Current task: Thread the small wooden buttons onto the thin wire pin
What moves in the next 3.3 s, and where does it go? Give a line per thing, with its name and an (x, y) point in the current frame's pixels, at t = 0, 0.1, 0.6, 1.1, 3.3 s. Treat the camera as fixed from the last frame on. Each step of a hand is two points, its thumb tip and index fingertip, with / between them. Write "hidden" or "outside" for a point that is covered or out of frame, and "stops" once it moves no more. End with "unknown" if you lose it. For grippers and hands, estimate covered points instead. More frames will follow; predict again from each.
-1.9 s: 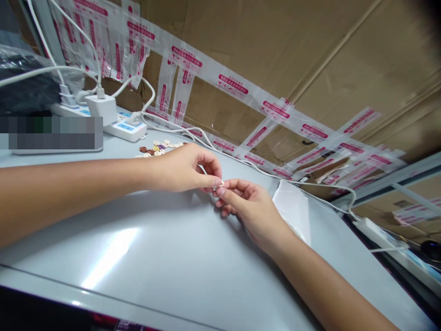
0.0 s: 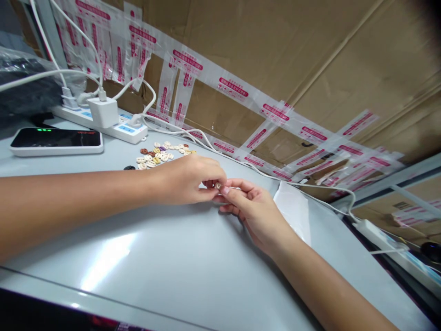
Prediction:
left hand: (217, 189)/(222, 192) (216, 188)/(222, 191) (220, 193)/(222, 191) (215, 198)/(205, 196) (202, 187)/(198, 189)
right hand: (219, 187)/(220, 186) (220, 186)/(220, 186) (219, 190)/(221, 194) (214, 196)/(216, 203) (294, 233)/(291, 234)

